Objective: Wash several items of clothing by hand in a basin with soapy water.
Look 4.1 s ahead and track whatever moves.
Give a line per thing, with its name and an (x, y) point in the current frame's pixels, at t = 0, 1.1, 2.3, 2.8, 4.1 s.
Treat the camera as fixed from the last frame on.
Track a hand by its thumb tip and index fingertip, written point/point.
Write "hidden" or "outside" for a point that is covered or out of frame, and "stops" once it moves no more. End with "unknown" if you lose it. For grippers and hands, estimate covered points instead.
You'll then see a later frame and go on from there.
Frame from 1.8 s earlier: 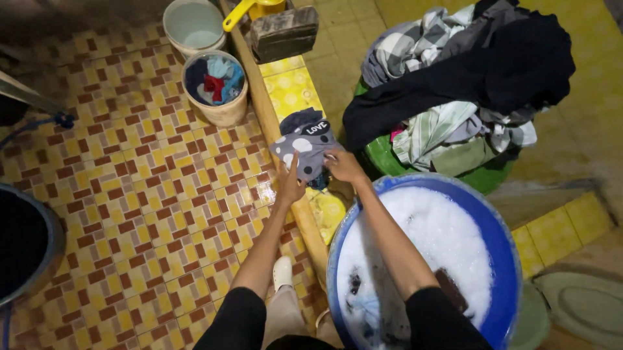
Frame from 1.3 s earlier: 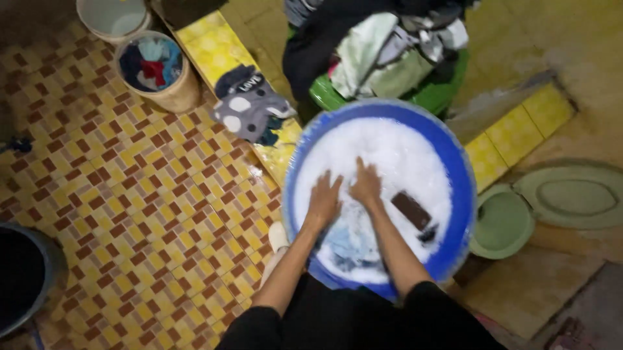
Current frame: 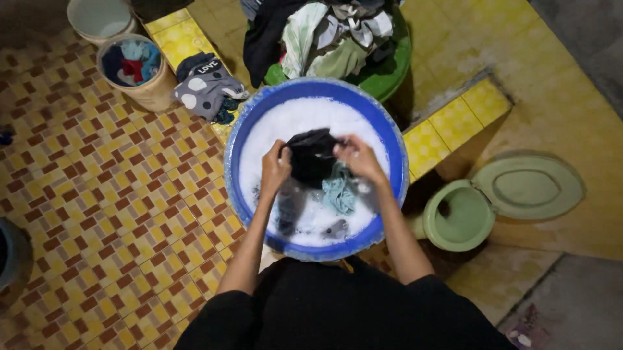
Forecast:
light blue garment: (339, 191) (326, 171) (302, 160) (289, 152) (304, 144)
black garment: (311, 156) (235, 187) stops
left hand: (289, 148)/(289, 148) (295, 162)/(295, 155) (283, 147)/(319, 150) (276, 160)/(295, 148) (277, 135)/(264, 141)
right hand: (336, 149)/(340, 140) (364, 177)/(362, 168) (325, 169)/(337, 164) (312, 192)/(318, 181) (344, 140)/(356, 142)

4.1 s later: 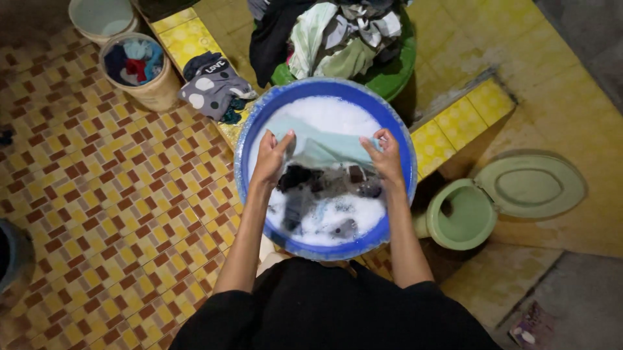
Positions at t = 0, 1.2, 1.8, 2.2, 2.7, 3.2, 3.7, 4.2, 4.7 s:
light blue garment: (323, 144) (313, 179) (296, 172) (288, 176) (285, 172) (296, 185) (304, 191) (316, 195) (306, 200)
brown scrub brush with pale bristles: (356, 175) (367, 184) (318, 179) (299, 182) (290, 188) (321, 183) (315, 168) (364, 172) (353, 177)
left hand: (294, 135)/(279, 141) (290, 179)/(287, 182) (272, 177)/(278, 185) (266, 180)/(272, 182) (256, 180)/(264, 187) (268, 194)/(274, 201) (287, 187)/(289, 196) (295, 189)/(303, 194) (278, 183)/(282, 181)
right hand: (361, 140)/(373, 142) (355, 184)/(377, 171) (311, 181)/(323, 166) (299, 181)/(299, 176) (289, 189)/(290, 186) (316, 183)/(325, 178) (309, 174)/(316, 163) (351, 175)/(377, 166) (352, 170)/(350, 164)

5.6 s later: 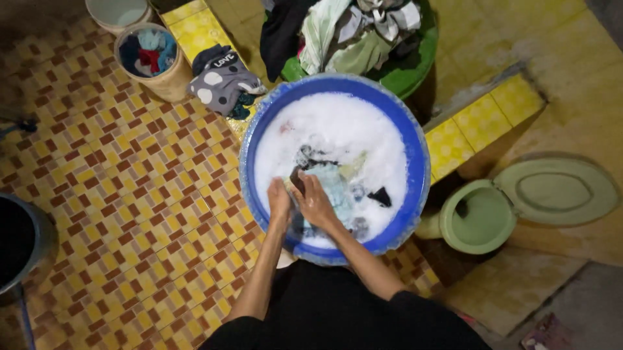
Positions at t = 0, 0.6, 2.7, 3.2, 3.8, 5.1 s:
light blue garment: (329, 192) (297, 202) (316, 170) (311, 167) (296, 176) (308, 179)
brown scrub brush with pale bristles: (300, 182) (310, 181) hidden (303, 201) (313, 187) (372, 193)
left hand: (275, 179)/(283, 179) (271, 182)/(280, 189) (305, 195)/(294, 208) (290, 191)/(296, 194) (274, 190)/(275, 185) (288, 190)/(282, 200)
right hand: (294, 189)/(301, 171) (302, 183)/(305, 176) (352, 189)/(355, 187) (306, 201)/(313, 178) (306, 189)/(312, 177) (319, 156)/(328, 152)

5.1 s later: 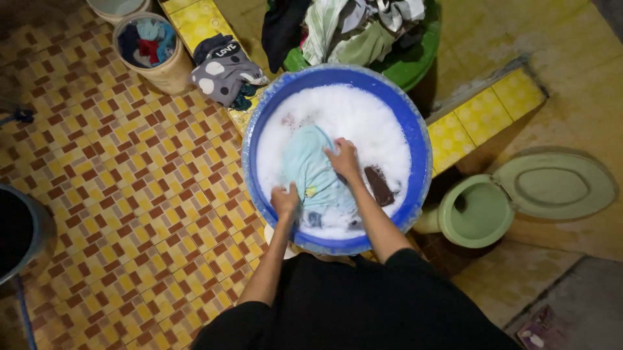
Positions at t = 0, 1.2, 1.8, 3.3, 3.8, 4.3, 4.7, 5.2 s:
light blue garment: (314, 170) (322, 187) (299, 183) (311, 189) (324, 150) (321, 172) (315, 165) (315, 166)
brown scrub brush with pale bristles: (379, 185) (355, 178) (312, 184) (374, 185) (374, 185) (381, 168) (337, 177) hidden
left hand: (294, 181)/(288, 191) (295, 175)/(293, 177) (275, 165)/(283, 172) (285, 170)/(289, 173) (304, 162)/(302, 166) (302, 181)/(301, 191) (309, 174)/(311, 175) (326, 204)/(328, 197)
right hand: (326, 147)/(335, 143) (355, 174)/(363, 162) (308, 184)/(313, 169) (332, 162)/(335, 166) (374, 155)/(376, 156) (372, 175)/(386, 165) (336, 182)/(348, 173) (331, 179)/(330, 179)

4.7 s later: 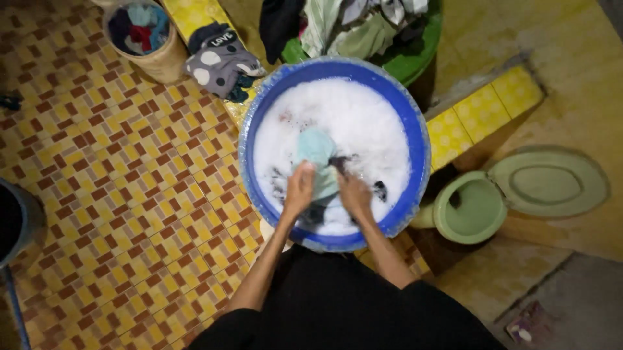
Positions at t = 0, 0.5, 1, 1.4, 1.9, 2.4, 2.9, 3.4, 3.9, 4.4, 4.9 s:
light blue garment: (317, 158) (317, 159) (336, 173) (341, 179) (334, 155) (341, 164) (366, 149) (325, 161) (350, 163) (340, 125) (355, 132)
brown scrub brush with pale bristles: (339, 171) hidden hidden hidden hidden hidden (371, 185) stops
left hand: (311, 167)/(313, 169) (327, 199)/(329, 191) (326, 154)/(332, 151) (329, 180)/(330, 177) (327, 144)/(341, 143) (323, 180)/(324, 163) (323, 156)/(333, 156) (358, 158)/(358, 150) (350, 163)/(352, 152) (308, 129)/(288, 115) (315, 135)/(296, 105)
right hand: (338, 176)/(350, 168) (332, 173)/(331, 172) (345, 175)/(348, 161) (363, 164)/(353, 161) (363, 153)/(355, 153) (367, 145)/(357, 147) (407, 138)/(389, 133) (369, 169)/(359, 170) (344, 160)/(335, 155) (391, 132)/(394, 134) (409, 125)/(411, 128)

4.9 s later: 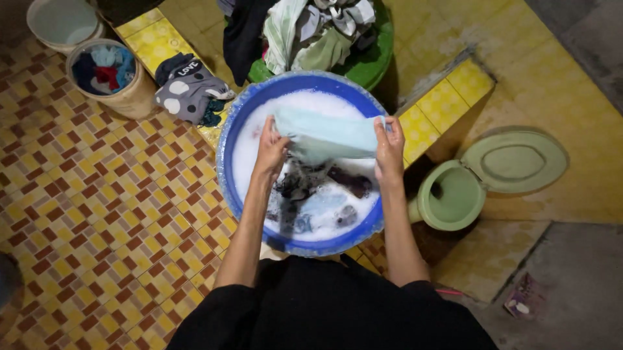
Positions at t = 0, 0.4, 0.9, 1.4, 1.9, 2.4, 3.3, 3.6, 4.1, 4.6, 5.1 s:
light blue garment: (328, 136) (299, 160) (294, 165) (286, 164) (284, 166) (284, 159) (292, 168) (286, 182) (296, 180) (307, 132) (296, 154)
brown scrub brush with pale bristles: (349, 180) (338, 178) (328, 175) (281, 183) (315, 168) (286, 179) (323, 158) (287, 149) (306, 134) (365, 130) hidden
left hand: (291, 143)/(270, 117) (279, 178)/(275, 182) (275, 178)/(273, 172) (262, 183)/(264, 181) (257, 183)/(257, 181) (258, 176)/(261, 172) (262, 171)/(255, 176) (250, 172)/(265, 170) (262, 161)/(268, 168) (296, 167)/(289, 167) (288, 174)/(278, 179)
right hand: (377, 123)/(379, 125) (338, 190)/(349, 163) (333, 174)/(326, 161) (299, 171)/(303, 159) (306, 172)/(316, 170) (292, 176)/(293, 161) (322, 154)/(324, 145) (278, 154)/(277, 143) (298, 144)/(310, 128) (350, 138)/(360, 129) (339, 136)/(352, 122)

